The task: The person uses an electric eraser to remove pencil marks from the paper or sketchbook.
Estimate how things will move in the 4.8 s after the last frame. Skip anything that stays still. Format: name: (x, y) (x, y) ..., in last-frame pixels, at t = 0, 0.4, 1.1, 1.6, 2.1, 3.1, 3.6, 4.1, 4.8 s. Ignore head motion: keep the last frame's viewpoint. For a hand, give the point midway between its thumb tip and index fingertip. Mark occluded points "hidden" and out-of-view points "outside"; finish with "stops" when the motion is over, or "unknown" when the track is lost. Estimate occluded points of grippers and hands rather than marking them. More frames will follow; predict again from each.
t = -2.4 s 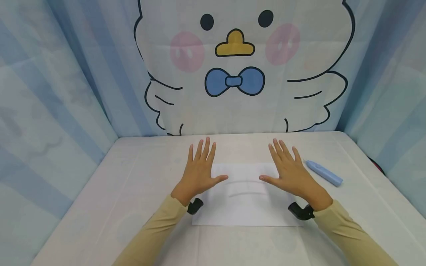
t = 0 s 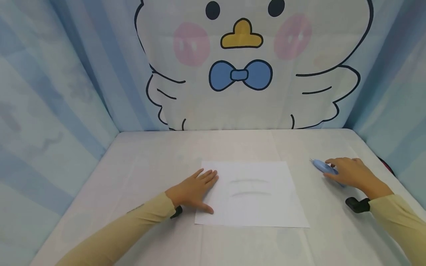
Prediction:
light blue electric eraser: (328, 170) (325, 169) (314, 160) (298, 163) (288, 169) (282, 176) (281, 178) (281, 177) (278, 176)
right hand: (325, 169) (324, 170) (311, 161) (298, 164) (287, 172) (284, 179) stops

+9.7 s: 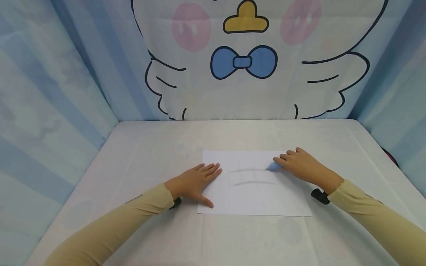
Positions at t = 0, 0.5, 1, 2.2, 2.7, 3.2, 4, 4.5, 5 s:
right hand: (279, 166) (280, 162) (278, 165) (277, 162) (276, 163) (275, 165) (272, 164) stops

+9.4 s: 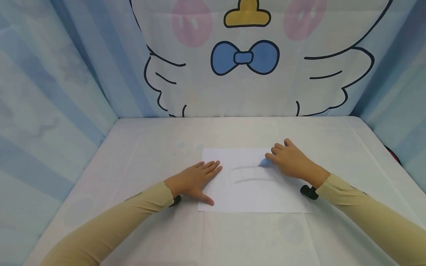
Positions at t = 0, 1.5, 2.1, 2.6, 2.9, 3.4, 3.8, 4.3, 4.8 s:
right hand: (273, 160) (270, 159) (269, 160) (266, 162) stops

